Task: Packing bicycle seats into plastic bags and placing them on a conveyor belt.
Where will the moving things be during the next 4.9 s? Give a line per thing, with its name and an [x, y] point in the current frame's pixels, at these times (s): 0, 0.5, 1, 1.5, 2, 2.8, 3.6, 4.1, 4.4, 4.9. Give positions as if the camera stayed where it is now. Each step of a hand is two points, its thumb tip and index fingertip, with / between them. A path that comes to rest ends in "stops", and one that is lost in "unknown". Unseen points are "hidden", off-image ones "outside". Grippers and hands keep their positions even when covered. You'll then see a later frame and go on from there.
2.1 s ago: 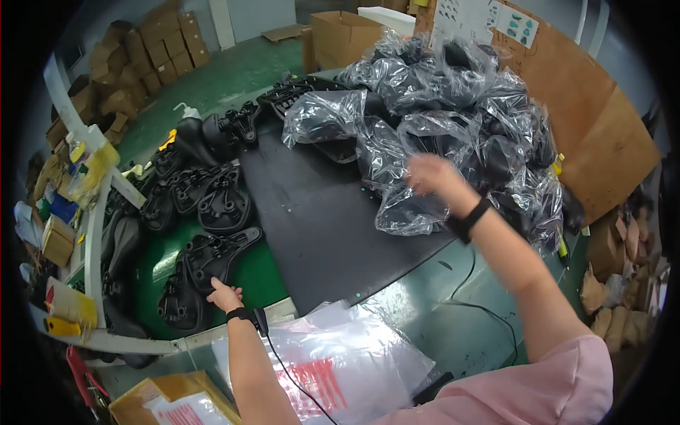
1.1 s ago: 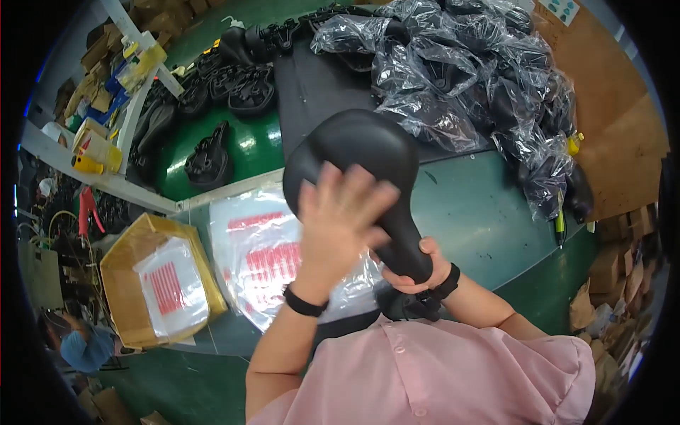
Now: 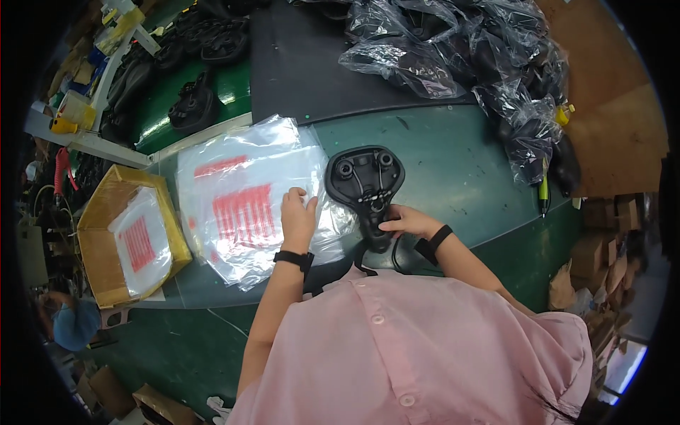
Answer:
black bicycle seat: [367, 189] [366, 190] [363, 191] [363, 191] [362, 190] [363, 189] [366, 179] [299, 165] [293, 148] [256, 211]
clear plastic bag with red print: [266, 212] [266, 212] [266, 212] [266, 212] [266, 212] [266, 212] [263, 222] [278, 230] [278, 235] [264, 214]
left hand: [312, 195]/[309, 202] [356, 197]/[357, 210] [355, 203]/[353, 200] [324, 208]/[313, 200] [350, 194]/[348, 205] [334, 212]/[319, 198] [301, 214]/[297, 221] [233, 224]/[236, 223] [233, 222]/[240, 220] [244, 220]/[251, 226]
right hand: [384, 224]/[381, 213] [387, 195]/[387, 199] [384, 193]/[384, 201] [361, 233]/[378, 209] [382, 192]/[383, 193] [362, 229]/[379, 208] [380, 212]/[373, 206] [310, 204]/[310, 184] [320, 197]/[319, 165] [304, 226]/[290, 204]

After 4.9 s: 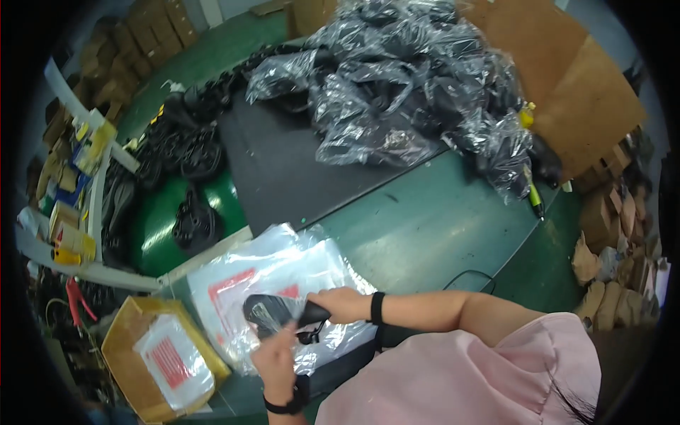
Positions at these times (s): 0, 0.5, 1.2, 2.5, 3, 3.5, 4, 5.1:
black bicycle seat: [283, 316] [301, 209] hidden hidden hidden hidden hidden hidden
black bicycle seat: [195, 223] [195, 223] [205, 218] [394, 272] [399, 257] [400, 257] [405, 252] [298, 263]
clear plastic bag with red print: [292, 319] [308, 213] hidden hidden hidden hidden hidden hidden
clear plastic bag with red print: hidden hidden [279, 322] [279, 322] [279, 322] [287, 325] [289, 345] [286, 342]
left hand: [278, 331]/[286, 335] [340, 290]/[344, 278] [211, 236]/[198, 248] [355, 298]/[340, 283] [339, 290]/[336, 289] [352, 279]/[344, 275] [321, 292]/[320, 296] [264, 326]/[269, 319]
right hand: [331, 319]/[313, 302] [334, 243]/[332, 214] [342, 224]/[334, 210] [418, 288]/[417, 260] [420, 276]/[412, 273] [421, 270]/[415, 279] [429, 276]/[420, 269] [337, 307]/[325, 277]

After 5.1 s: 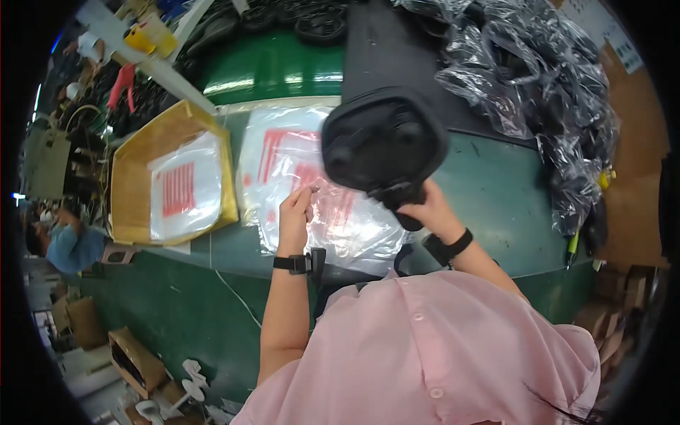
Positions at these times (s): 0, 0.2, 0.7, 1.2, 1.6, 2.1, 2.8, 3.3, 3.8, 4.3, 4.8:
black bicycle seat: [385, 149] [332, 201] [349, 193] [436, 103] hidden hidden hidden hidden hidden hidden hidden
black bicycle seat: [321, 23] [321, 23] [321, 23] [321, 23] [321, 23] [326, 29] [410, 108] [471, 187] [454, 203] [453, 196] [377, 175]
clear plastic bag with red print: [335, 212] [358, 211] [370, 187] [453, 87] hidden hidden hidden hidden hidden hidden hidden
left hand: [310, 193]/[317, 190] [293, 204]/[300, 198] [327, 238]/[337, 232] [436, 202]/[441, 201] [299, 53]/[297, 60] [310, 49]/[306, 56] [435, 207]/[459, 165] [395, 211]/[381, 190] [383, 220]/[381, 221] [385, 218]/[379, 218] [370, 204]/[372, 200]
right hand: [398, 208]/[400, 176] [368, 229]/[366, 204] [366, 226]/[366, 217] [448, 134]/[447, 119] [468, 77]/[467, 73] [415, 125]/[413, 115] [447, 152]/[408, 165] [467, 225]/[486, 206] [450, 234]/[444, 224] [452, 224]/[448, 216] [397, 214]/[386, 192]

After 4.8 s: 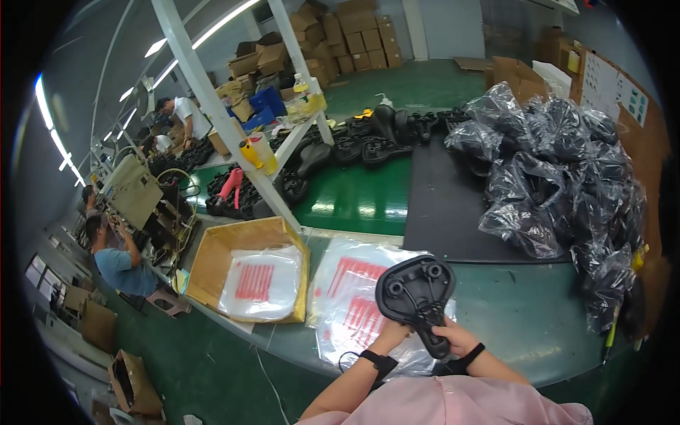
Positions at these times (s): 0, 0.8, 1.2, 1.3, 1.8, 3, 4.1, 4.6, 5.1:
black bicycle seat: [418, 297] [430, 268] [393, 322] [396, 313] [430, 280] hidden hidden hidden hidden
black bicycle seat: [292, 188] [292, 188] [292, 188] [292, 188] [292, 188] [329, 210] [491, 312] [481, 322] [479, 321]
clear plastic bag with red print: [377, 327] [387, 326] [391, 329] [394, 319] [442, 286] hidden hidden hidden hidden
left hand: [413, 323]/[415, 321] [369, 316]/[372, 320] [356, 302]/[362, 305] [398, 320]/[400, 318] [495, 352]/[505, 341] [318, 226]/[320, 227] [445, 335]/[435, 320] [429, 333]/[421, 336] [466, 319]/[466, 331]
right hand: [432, 330]/[426, 313] [436, 313]/[447, 282] [423, 339]/[420, 322] [423, 340]/[422, 322] [437, 310]/[438, 300] [436, 267]/[431, 242] [491, 349]/[513, 329] [473, 353]/[485, 338] [489, 325]/[489, 324]

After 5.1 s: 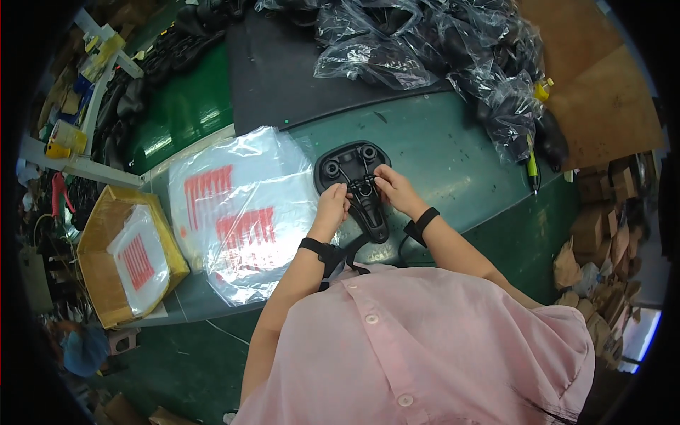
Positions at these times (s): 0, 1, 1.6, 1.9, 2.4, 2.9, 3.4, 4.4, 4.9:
black bicycle seat: [355, 183] [361, 188] [366, 178] [361, 184] [340, 173] [269, 186] [231, 176] [252, 119] hidden
clear plastic bag with red print: [260, 236] [260, 236] [260, 236] [260, 236] [261, 246] [249, 250] [258, 248] [260, 114] hidden
left hand: [344, 183]/[351, 196] [328, 191]/[330, 187] [309, 230]/[292, 222] [333, 216]/[319, 205] [304, 206]/[299, 214] [266, 216]/[268, 217] [220, 238]/[227, 236] [366, 186]/[362, 181] [119, 148]/[103, 149]
right hand: [376, 180]/[375, 179] [352, 171]/[351, 174] [366, 229]/[379, 204] [372, 221]/[373, 197] [363, 189]/[351, 191] [309, 205]/[300, 189] [304, 211]/[291, 182] [308, 159]/[311, 143] [361, 10]/[371, 1]

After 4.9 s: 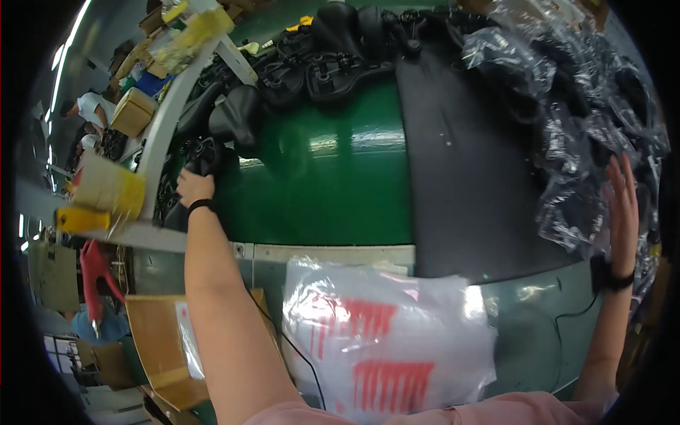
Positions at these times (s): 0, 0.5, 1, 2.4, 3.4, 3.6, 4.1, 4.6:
black bicycle seat: [202, 157] [194, 150] [478, 283] [538, 350] [492, 326] [513, 342] [427, 391] [466, 363]
clear plastic bag with red print: [398, 377] [398, 377] [398, 377] [413, 376] [414, 390] [416, 385] [425, 400] [478, 373]
left hand: [209, 177]/[183, 169] [187, 165]/[166, 156] [488, 353]/[513, 340] [460, 370]/[451, 375] [398, 406]/[402, 403] [416, 397]/[411, 396] [406, 412]/[414, 405] outside
right hand: [627, 188]/[623, 157] [488, 269]/[481, 262] [511, 305]/[485, 312] [529, 390]/[527, 372] [483, 368]/[494, 339] [495, 391]/[518, 361] [459, 399]/[462, 384] [463, 405]/[475, 364]

